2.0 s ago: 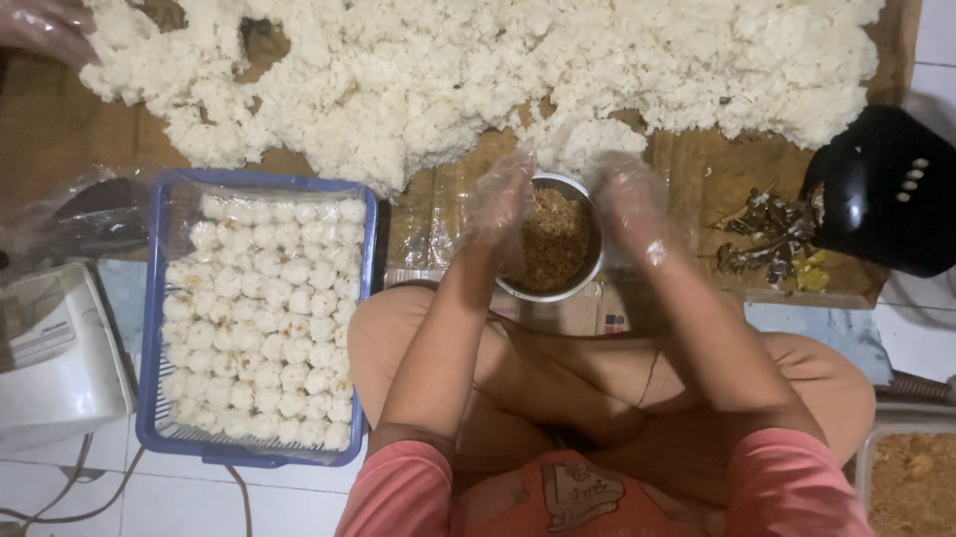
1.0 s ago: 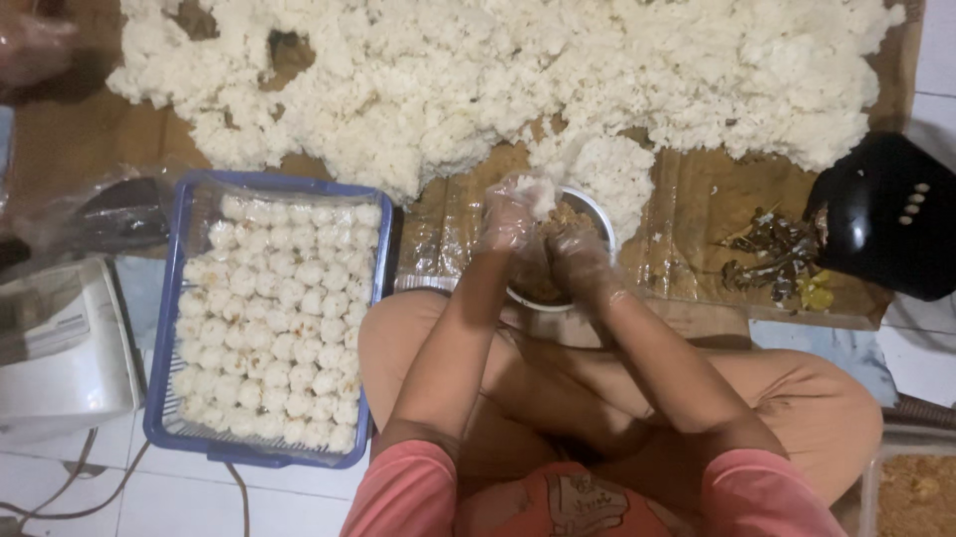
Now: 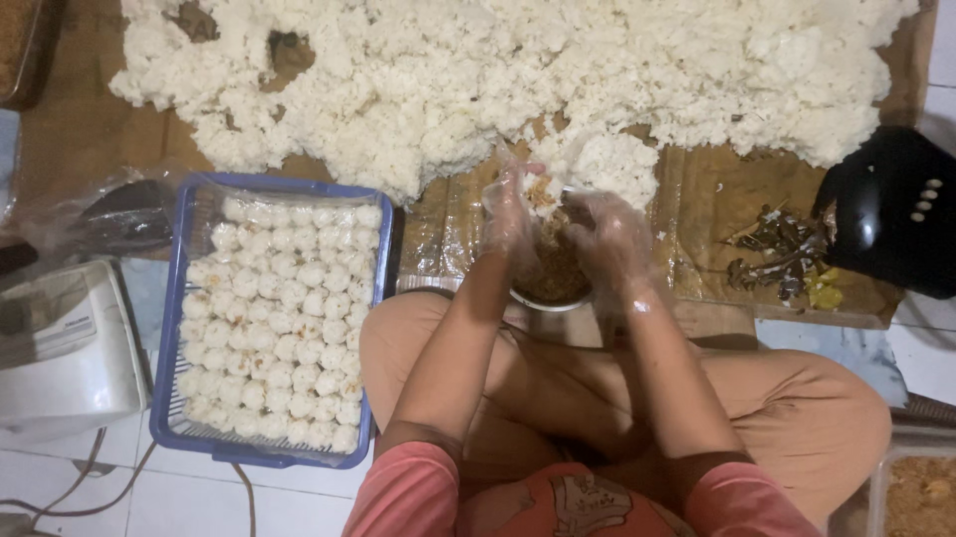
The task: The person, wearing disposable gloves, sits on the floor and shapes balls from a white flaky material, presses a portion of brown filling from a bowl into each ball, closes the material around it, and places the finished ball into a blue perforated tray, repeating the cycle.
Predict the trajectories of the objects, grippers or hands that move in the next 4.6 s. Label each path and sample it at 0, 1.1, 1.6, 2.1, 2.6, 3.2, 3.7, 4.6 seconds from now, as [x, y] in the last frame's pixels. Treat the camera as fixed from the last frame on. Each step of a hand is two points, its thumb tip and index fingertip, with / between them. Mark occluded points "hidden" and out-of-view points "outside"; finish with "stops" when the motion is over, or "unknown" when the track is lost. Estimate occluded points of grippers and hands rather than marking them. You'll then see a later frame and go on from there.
left hand: [519, 163]/[537, 186] [523, 177]/[532, 197] [542, 168]/[524, 165] [519, 165]/[525, 173] [414, 169]/[421, 162] [255, 241]/[250, 239] [263, 283]/[267, 269] [322, 223]/[301, 198]
right hand: [568, 226]/[563, 204] [539, 216]/[527, 196] [538, 197]/[533, 168] [531, 197]/[524, 171] [567, 206]/[568, 203] [618, 223]/[631, 196] [634, 223]/[641, 218] [646, 197]/[646, 196]

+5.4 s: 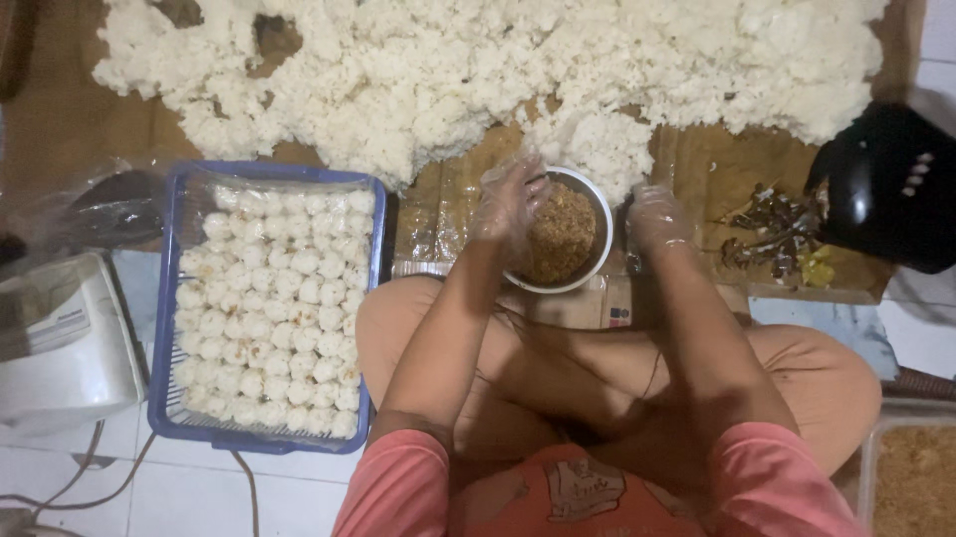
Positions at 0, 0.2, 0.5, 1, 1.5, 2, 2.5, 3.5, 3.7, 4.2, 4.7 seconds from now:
white rice ball: hidden [595, 185] [568, 179] [528, 171] [532, 189] [536, 187] [535, 187] [531, 186] [526, 177] hidden hidden
left hand: [535, 156]/[533, 153] [538, 162]/[547, 162] [512, 153]/[540, 170] [526, 152]/[538, 145] [523, 160]/[533, 175] [526, 160]/[538, 165] [536, 158]/[523, 164] [527, 155]/[530, 160] [536, 173]/[530, 168] [534, 151]/[544, 162] [515, 136]/[537, 161]
right hand: [631, 198]/[630, 187] [601, 184]/[594, 162] [521, 194]/[520, 171] [559, 211]/[562, 207] [544, 180]/[534, 179] [550, 185]/[539, 174] [544, 176]/[544, 164] [534, 176]/[531, 171] [546, 182]/[548, 153] [545, 186]/[535, 176] [539, 183]/[528, 172]

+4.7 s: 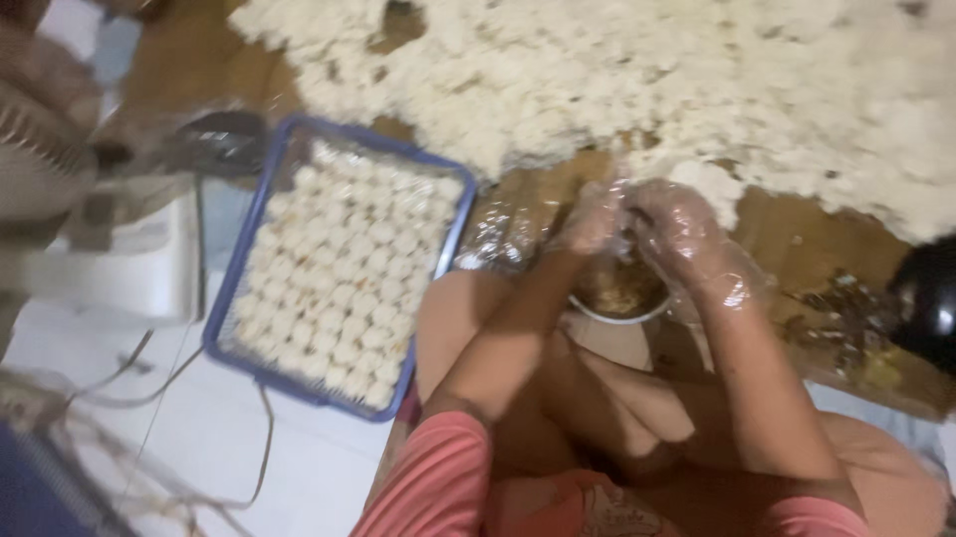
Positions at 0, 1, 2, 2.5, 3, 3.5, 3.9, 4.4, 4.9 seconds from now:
white rice ball: hidden hidden hidden hidden [617, 224] [614, 199] [611, 202] [627, 206] hidden
left hand: [615, 165]/[625, 194] [367, 199]/[350, 196] [625, 181]/[620, 179] [629, 192]/[626, 187] [622, 178]/[646, 198] [604, 165]/[622, 172] [613, 187]/[597, 180] [612, 180]/[629, 183] [616, 183]/[626, 196]
right hand: [633, 215]/[624, 202] [718, 235]/[727, 206] [727, 214]/[748, 200] [710, 216]/[706, 216] [613, 226]/[621, 195] [650, 211]/[656, 199] [626, 243]/[626, 243] [645, 208]/[638, 196] [630, 220]/[625, 208]

